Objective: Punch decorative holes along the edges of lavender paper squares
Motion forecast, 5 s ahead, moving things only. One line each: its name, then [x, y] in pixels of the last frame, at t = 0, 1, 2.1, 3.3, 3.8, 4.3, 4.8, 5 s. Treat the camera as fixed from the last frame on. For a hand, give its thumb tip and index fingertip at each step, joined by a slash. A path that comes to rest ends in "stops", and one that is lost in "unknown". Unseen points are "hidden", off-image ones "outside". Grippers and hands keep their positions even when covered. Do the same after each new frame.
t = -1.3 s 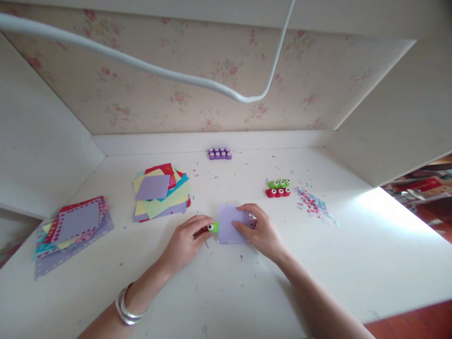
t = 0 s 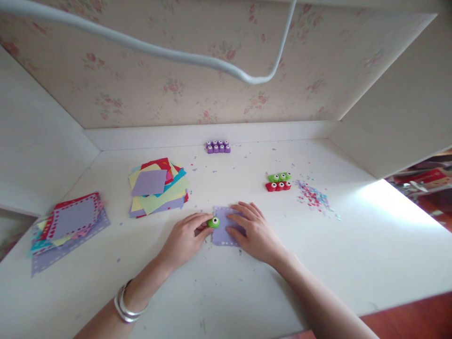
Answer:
green craft punch: [213, 222] [214, 222] [217, 223] [212, 197] [267, 177] stops
left hand: [212, 229]/[215, 218] [214, 228]/[215, 216] [218, 222]/[214, 222] [214, 197]/[217, 192] [269, 177]/[272, 176] [246, 163]/[250, 163] [203, 155]/[213, 149] [199, 155]/[211, 146]
right hand: [231, 228]/[227, 217] [232, 228]/[226, 221] [232, 229]/[226, 222] [231, 230]/[227, 220] [232, 229]/[228, 214] [233, 230]/[230, 209] [232, 230]/[233, 205] [235, 221]/[235, 203]

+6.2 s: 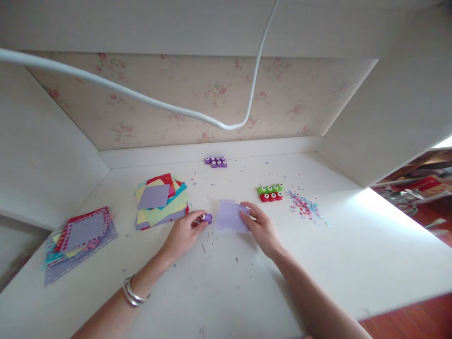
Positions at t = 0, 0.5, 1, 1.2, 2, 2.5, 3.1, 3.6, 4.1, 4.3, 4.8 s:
lavender paper square: [233, 216] [227, 224] [230, 225] [230, 225] [229, 226] [229, 227] [228, 229] stops
purple craft punch: [207, 218] [208, 225] [211, 227] [212, 228] [211, 227] [212, 228] [212, 230] [213, 228] stops
left hand: [207, 223]/[209, 214] [207, 230]/[212, 221] [210, 233]/[215, 222] [210, 233]/[215, 222] [208, 230]/[213, 221] [210, 232]/[215, 222] [212, 237]/[214, 224] [211, 234]/[213, 223] [211, 234]/[213, 224] [211, 235]/[214, 224] [212, 230]/[215, 223]
right hand: [242, 213]/[240, 206] [235, 217]/[239, 201] [238, 219]/[238, 203] [239, 218]/[239, 203] [238, 220]/[239, 203] [237, 221]/[238, 202] [236, 226]/[234, 207] [231, 235]/[226, 222] stops

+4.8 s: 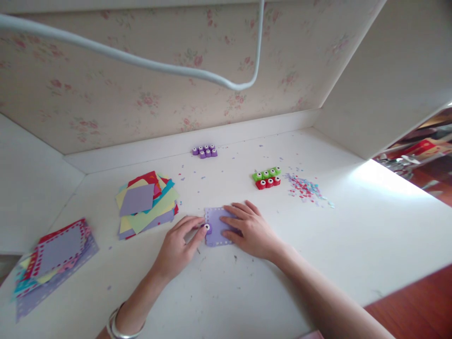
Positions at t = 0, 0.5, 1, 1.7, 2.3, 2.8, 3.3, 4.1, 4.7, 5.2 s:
lavender paper square: [219, 226] [219, 226] [219, 226] [219, 226] [219, 226] [219, 226] [219, 226] [225, 210] [224, 217] [223, 218]
purple craft punch: [207, 229] [207, 227] [200, 230] [222, 189] [268, 162] [270, 166] stops
purple craft punch: [214, 153] [214, 153] [214, 153] [214, 153] [214, 153] [214, 153] [215, 151] [195, 216] [200, 224] [203, 227]
left hand: [203, 230]/[207, 221] [208, 223]/[208, 230] [198, 225]/[203, 227] [224, 191]/[227, 185] [270, 163]/[271, 159] [251, 152]/[255, 152] [213, 156]/[220, 157] [196, 219]/[199, 214] [196, 230]/[200, 220] [200, 233]/[204, 222]
right hand: [225, 232]/[220, 220] [225, 233]/[220, 220] [225, 234]/[219, 221] [224, 232]/[219, 220] [225, 230]/[220, 218] [225, 231]/[222, 216] [230, 219]/[232, 199] [238, 206]/[237, 197] [233, 211]/[232, 202] [232, 212]/[231, 204]

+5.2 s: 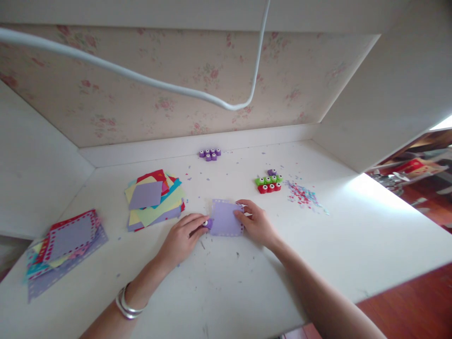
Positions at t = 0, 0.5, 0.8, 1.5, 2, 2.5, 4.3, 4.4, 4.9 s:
purple craft punch: [208, 224] [208, 225] [208, 225] [210, 226] [212, 228] [210, 227] [267, 173] stops
left hand: [207, 229]/[211, 219] [208, 231]/[211, 221] [206, 230]/[210, 222] [208, 230]/[211, 221] [213, 223]/[210, 227] [212, 225]/[209, 229] unknown
right hand: [237, 211]/[235, 204] [235, 215]/[235, 200] [232, 225]/[228, 213] [231, 227]/[227, 215] [231, 227]/[227, 215] [230, 230]/[226, 217] [231, 228]/[228, 214] [231, 228]/[228, 214] [236, 217]/[239, 197]

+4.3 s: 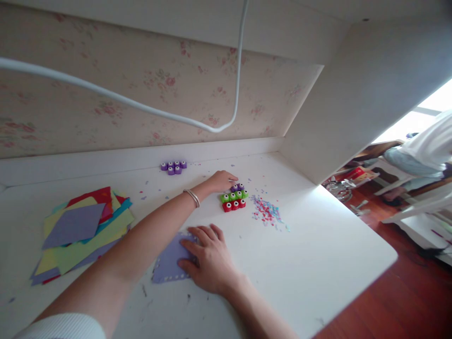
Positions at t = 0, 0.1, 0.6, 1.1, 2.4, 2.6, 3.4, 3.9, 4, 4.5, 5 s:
lavender paper square: [174, 258] [174, 258] [174, 258] [182, 244] [182, 239] [182, 238] [182, 238] [176, 244] stops
purple craft punch: [178, 170] [178, 170] [180, 176] [182, 183] [159, 247] [158, 249] [159, 249] [157, 252] stops
right hand: [180, 265]/[180, 245] [180, 265]/[180, 245] [188, 248]/[196, 221] [201, 237]/[201, 236] [187, 245]/[194, 233] [188, 245]/[193, 233] [187, 245]/[192, 235] [186, 252]/[184, 235] [187, 254]/[182, 241] [187, 255]/[181, 244] [186, 256]/[180, 245]

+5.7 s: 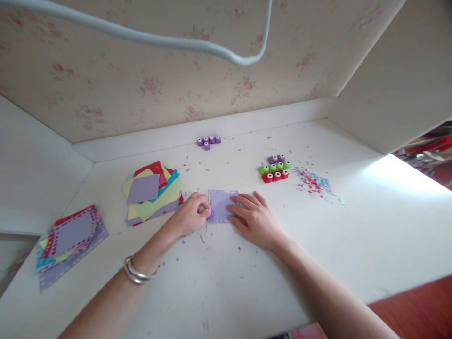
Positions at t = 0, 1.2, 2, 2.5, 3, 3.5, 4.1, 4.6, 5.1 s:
lavender paper square: [222, 206] [222, 206] [222, 206] [222, 206] [227, 209] [234, 193] [226, 205] stops
purple craft punch: [210, 215] [232, 170] [268, 161] stops
purple craft punch: [206, 147] [206, 147] [206, 147] [204, 148] [202, 150] [200, 183] [202, 217] [204, 218] [206, 220]
left hand: [210, 210]/[207, 213] [235, 170]/[236, 165] [264, 154]/[265, 152] [202, 151]/[210, 151] [199, 150]/[203, 150] [202, 181]/[198, 181] [199, 223]/[202, 213] stops
right hand: [233, 217]/[226, 209] [233, 217]/[227, 209] [234, 216]/[228, 209] [236, 208]/[241, 190] [242, 208]/[239, 200] [249, 195]/[252, 184] [241, 201]/[244, 189] stops

